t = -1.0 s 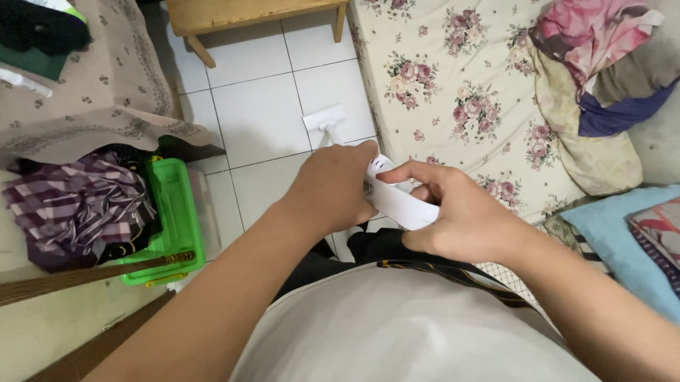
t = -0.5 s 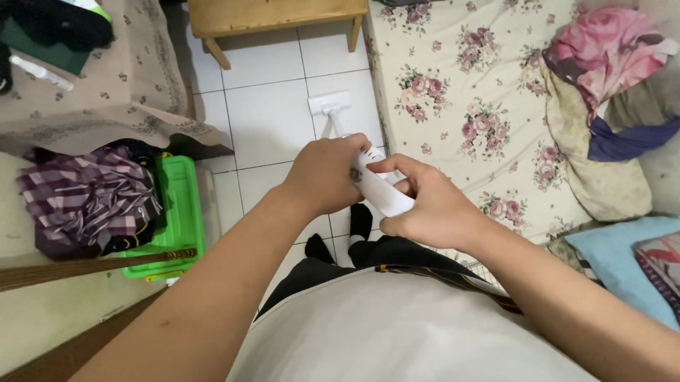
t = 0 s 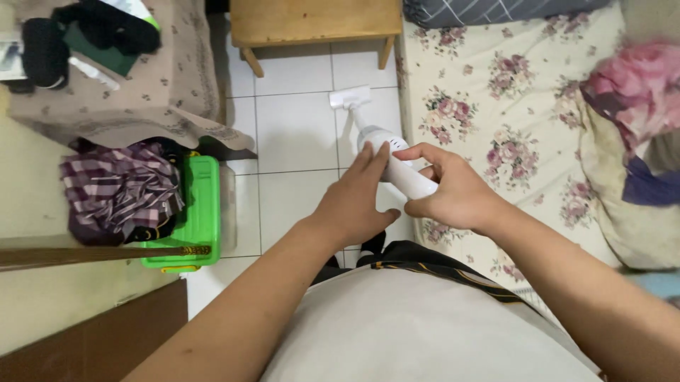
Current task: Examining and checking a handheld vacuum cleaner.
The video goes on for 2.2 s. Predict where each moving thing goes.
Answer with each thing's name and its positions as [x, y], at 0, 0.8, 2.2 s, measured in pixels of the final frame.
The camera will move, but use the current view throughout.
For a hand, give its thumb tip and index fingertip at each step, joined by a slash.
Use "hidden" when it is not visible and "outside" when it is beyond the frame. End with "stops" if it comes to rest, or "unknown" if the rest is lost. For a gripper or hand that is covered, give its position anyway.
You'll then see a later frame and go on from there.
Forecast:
white stick vacuum cleaner: [385, 152] [404, 128] [302, 154]
left hand: [395, 218]/[381, 142] [413, 177]/[393, 100] [317, 177]/[305, 124]
right hand: [407, 209]/[396, 161] [447, 169]/[414, 125] [324, 208]/[309, 158]

